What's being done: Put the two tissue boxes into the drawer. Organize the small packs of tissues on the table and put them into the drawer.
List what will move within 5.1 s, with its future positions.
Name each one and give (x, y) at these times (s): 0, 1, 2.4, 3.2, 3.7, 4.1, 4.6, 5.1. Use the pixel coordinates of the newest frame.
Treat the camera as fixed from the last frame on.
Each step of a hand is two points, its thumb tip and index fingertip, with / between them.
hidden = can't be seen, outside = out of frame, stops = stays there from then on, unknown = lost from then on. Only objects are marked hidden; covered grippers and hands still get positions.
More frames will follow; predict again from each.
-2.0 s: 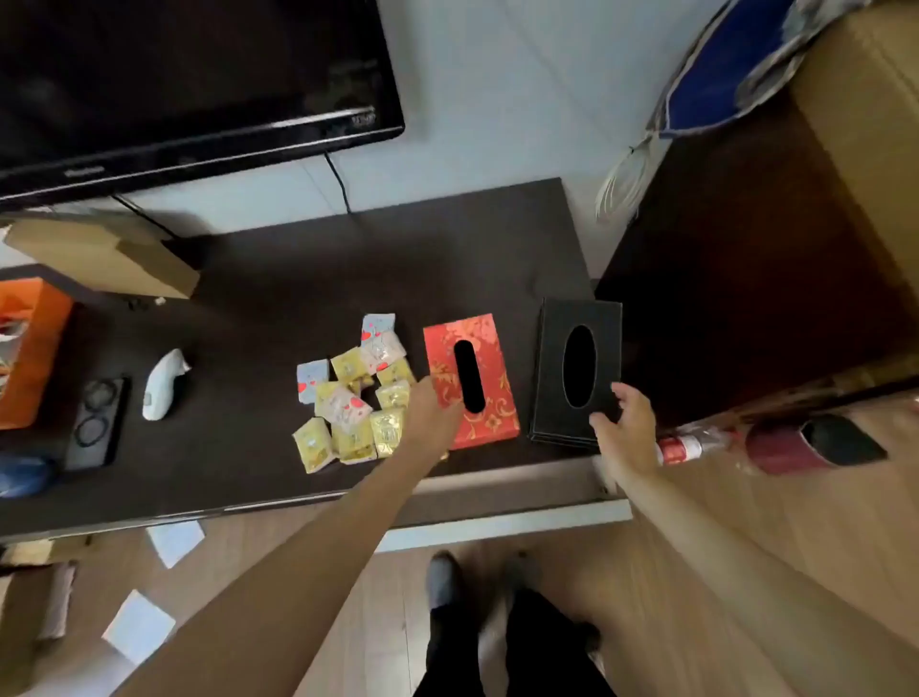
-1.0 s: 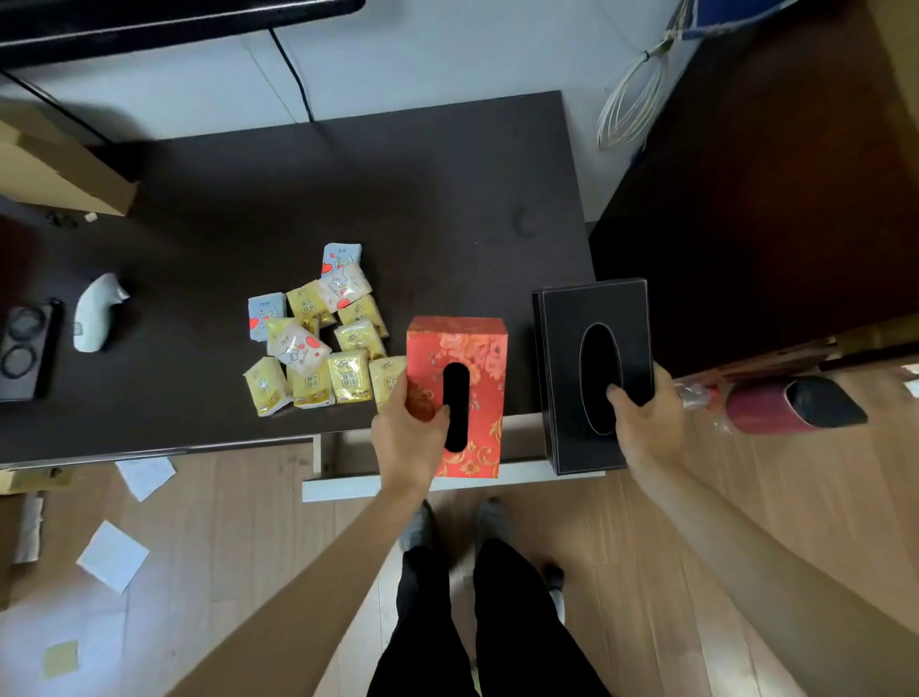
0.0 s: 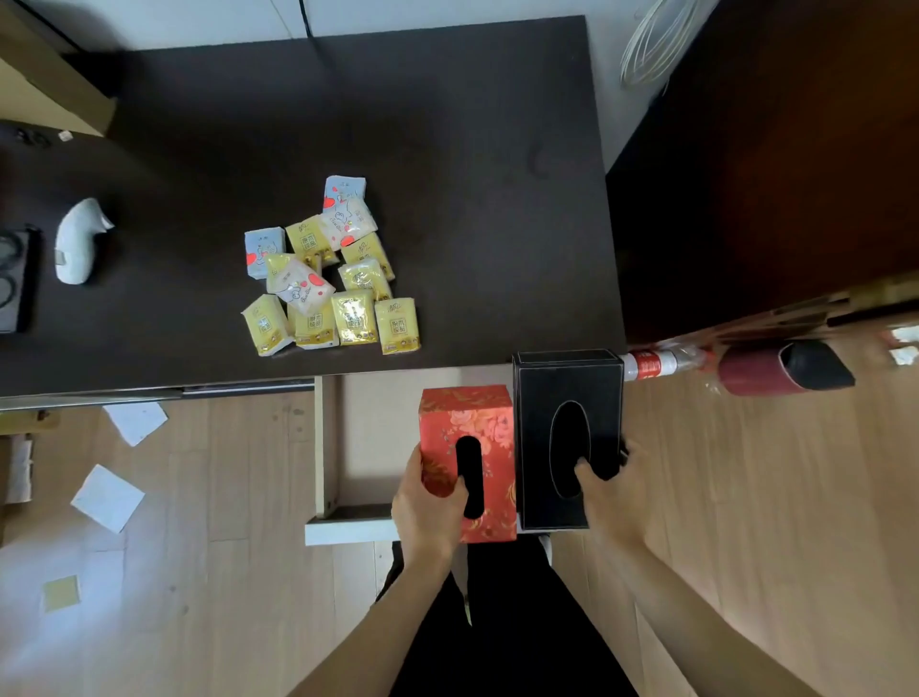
red floral tissue box: (468, 463) (445, 476) (471, 482) stops
black leather tissue box: (569, 440) (527, 455) (554, 426) stops
yellow tissue pack: (398, 325) (398, 325) (398, 325) (426, 337) (437, 382) (406, 413) (408, 411) (408, 406)
yellow tissue pack: (355, 316) (355, 316) (355, 316) (363, 320) (384, 349) (368, 418) (381, 413) (380, 412)
left hand: (465, 472)/(436, 445) (437, 463)/(405, 436) (378, 425)/(386, 400) (346, 345)/(355, 310) (372, 378)/(377, 320) (361, 444)/(361, 399) (386, 434)/(374, 390) (390, 444)/(381, 400)
right hand: (576, 460)/(601, 439) (533, 437)/(556, 388) (494, 391)/(483, 376) (415, 362)/(424, 309) (421, 406)/(438, 354) (398, 438)/(401, 388) (413, 435)/(401, 377) (421, 429)/(409, 391)

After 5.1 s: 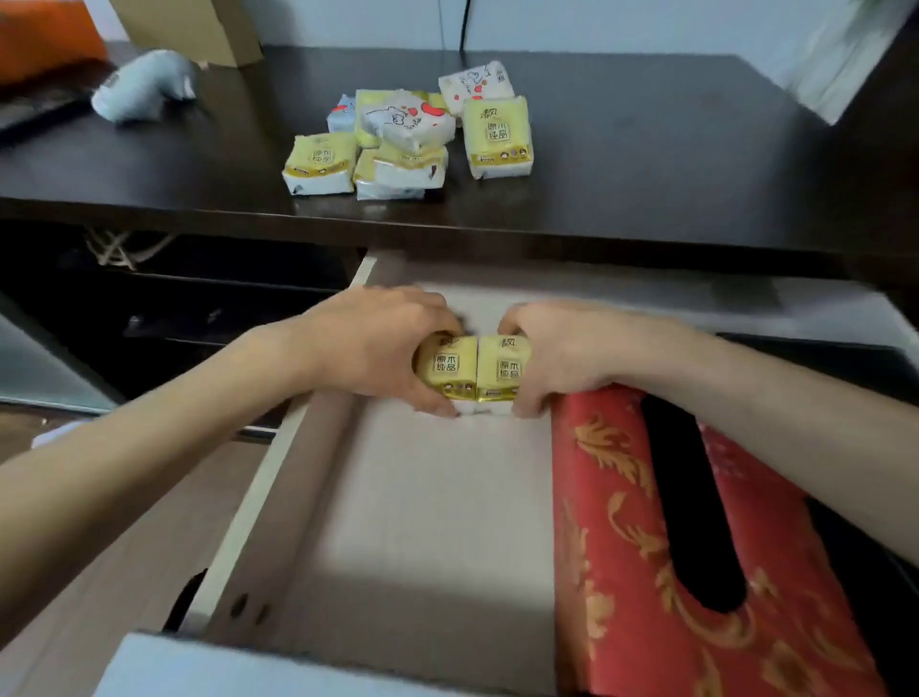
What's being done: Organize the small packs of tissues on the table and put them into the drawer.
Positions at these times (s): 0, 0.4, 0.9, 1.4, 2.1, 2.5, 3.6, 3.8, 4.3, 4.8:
yellow tissue pack: (504, 371) (504, 370) (512, 370) (512, 370) (512, 370) (512, 370) (511, 472) (514, 466) stops
yellow tissue pack: (449, 369) (451, 366) (449, 370) (449, 370) (449, 370) (449, 370) (430, 470) (437, 452) stops
yellow tissue pack: (411, 168) (411, 168) (411, 168) (461, 184) (530, 212) (486, 288) (453, 371) (458, 364) (452, 366) (451, 369)
yellow tissue pack: (498, 137) (498, 137) (498, 137) (510, 139) (625, 196) (602, 262) (504, 374) (501, 369) (511, 375) (512, 378)
left hand: (461, 417)/(456, 350) (462, 414)/(469, 336) (396, 194)/(406, 154) (441, 181)/(461, 171) (540, 239)/(524, 204) (498, 335)/(486, 268) (425, 462)/(454, 371) (437, 443)/(453, 377) (452, 407)/(461, 339) (336, 187)/(331, 139)
right hand: (524, 416)/(508, 351) (511, 420)/(503, 346) (530, 132)/(508, 101) (502, 170)/(510, 86) (618, 230)/(628, 163) (588, 318)/(593, 230) (512, 495)/(518, 394) (508, 472)/(520, 398) (473, 403)/(500, 363) (516, 164)/(499, 105)

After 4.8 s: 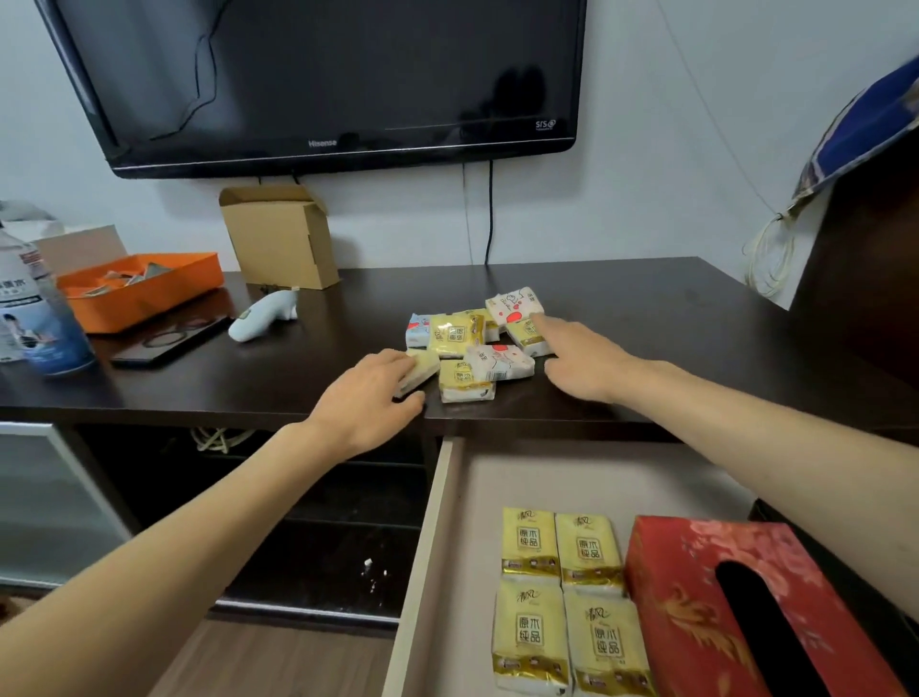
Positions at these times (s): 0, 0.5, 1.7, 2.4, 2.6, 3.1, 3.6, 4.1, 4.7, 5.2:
yellow tissue pack: (589, 550) (589, 550) (589, 550) (589, 550) (584, 553) (589, 568) stops
yellow tissue pack: (416, 369) (415, 387) outside outside stops
yellow tissue pack: (530, 335) (567, 362) outside outside stops
yellow tissue pack: (465, 381) (465, 381) (465, 381) (465, 381) (465, 381) (465, 381) (465, 381) (409, 375) (401, 373) (449, 390)
yellow tissue pack: (455, 332) (455, 332) (455, 332) (455, 332) (455, 332) (455, 332) (455, 332) (455, 332) (446, 308) (587, 378)
left hand: (424, 391)/(416, 354) (415, 414)/(413, 381) outside outside (543, 586)/(545, 547) (525, 558)/(534, 539) (468, 416)/(479, 396) (408, 379)/(403, 380) (416, 389)/(400, 352) (465, 409)/(451, 358)
right hand: (558, 365)/(538, 322) (558, 386)/(568, 371) outside (610, 660)/(612, 680) (596, 539)/(575, 533) (586, 526)/(565, 529) (583, 418)/(552, 404) (513, 345)/(524, 375) (449, 328)/(445, 287) (565, 381)/(577, 382)

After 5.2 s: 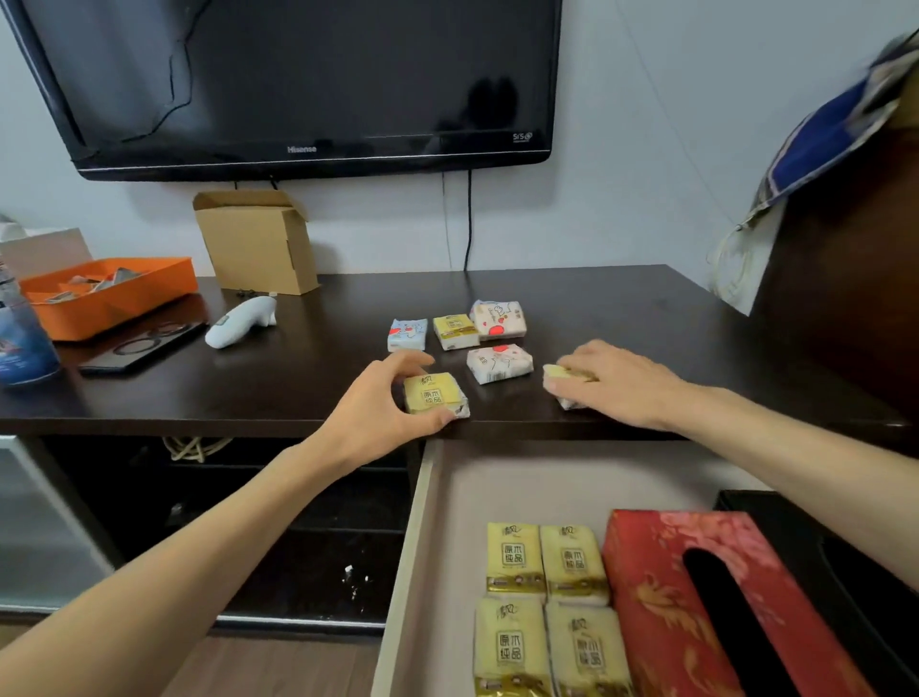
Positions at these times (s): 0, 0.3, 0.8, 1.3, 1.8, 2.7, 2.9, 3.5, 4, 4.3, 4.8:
yellow tissue pack: (435, 395) (502, 455) (516, 547) stops
yellow tissue pack: (567, 382) (568, 395) (578, 539) (585, 559) (581, 550) stops
pink cartoon tissue pack: (500, 364) (500, 364) (500, 364) (500, 364) (504, 363) (470, 372) (471, 370) (473, 369) (489, 447) (520, 633) (518, 649)
pink cartoon tissue pack: (498, 319) (498, 319) (498, 319) (498, 319) (498, 319) (540, 353) (539, 366) (541, 365) (555, 442) (600, 628) (592, 651)
left hand: (451, 414)/(437, 364) (516, 487)/(506, 421) (528, 585)/(528, 504) (538, 552)/(526, 492) (501, 380)/(501, 367) (418, 382)/(464, 372) (442, 368)/(466, 373) (471, 386)/(462, 377) (489, 486)/(473, 438) (518, 686)/(500, 619) outside/(498, 664)
right hand: (547, 385)/(558, 387) (569, 430)/(555, 362) (588, 579)/(557, 479) (562, 526)/(573, 508) (543, 354)/(537, 332) (559, 363)/(536, 335) (574, 352)/(543, 347) (549, 383)/(534, 357) (576, 484)/(573, 439) (632, 695)/(615, 625) (601, 694)/(598, 658)

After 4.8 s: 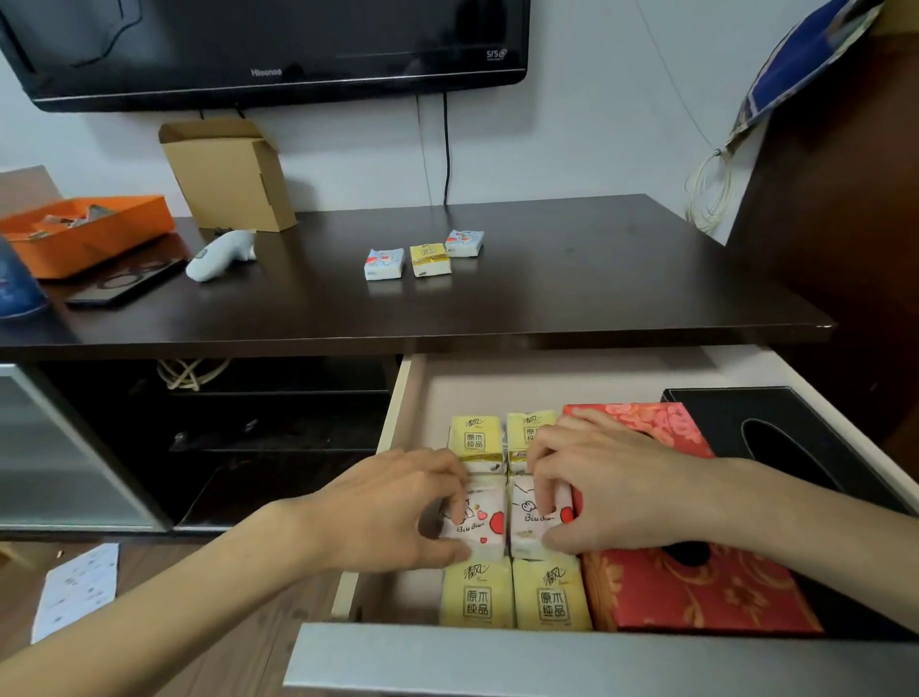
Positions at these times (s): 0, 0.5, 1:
left hand: (473, 554)/(458, 523) (418, 312)/(428, 301) (396, 280)/(377, 245)
right hand: (538, 534)/(539, 512) (514, 307)/(498, 300) (470, 257)/(480, 230)

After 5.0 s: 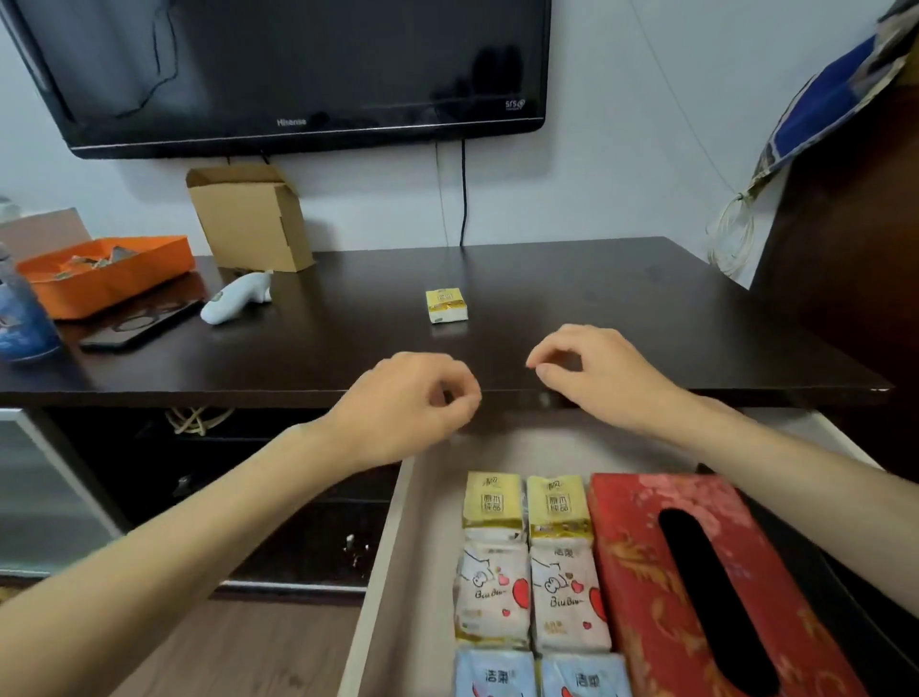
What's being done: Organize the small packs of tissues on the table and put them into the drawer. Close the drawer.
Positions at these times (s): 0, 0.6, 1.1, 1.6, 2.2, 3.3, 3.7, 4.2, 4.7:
drawer with silver-edged front: (632, 568) (632, 568) (632, 568) (632, 568) (632, 568) (657, 521) (621, 462) (586, 463) (571, 456)
yellow tissue pack: (447, 305) (473, 320) (509, 352) (523, 446) (489, 495) (504, 442) hidden hidden hidden
left hand: (475, 400)/(480, 405) (465, 334)/(472, 321) (482, 365)/(487, 342) (400, 677)/(430, 638) outside/(423, 694) (455, 598)/(444, 583) (446, 478)/(433, 453) (450, 521)/(397, 455) (476, 504)/(429, 438)
right hand: (542, 367)/(530, 372) (537, 349)/(543, 320) (514, 378)/(514, 335) (520, 472)/(522, 420) (492, 533)/(494, 449) (737, 627)/(721, 554) (700, 505)/(692, 465) (803, 493)/outside (732, 480)/(821, 438)

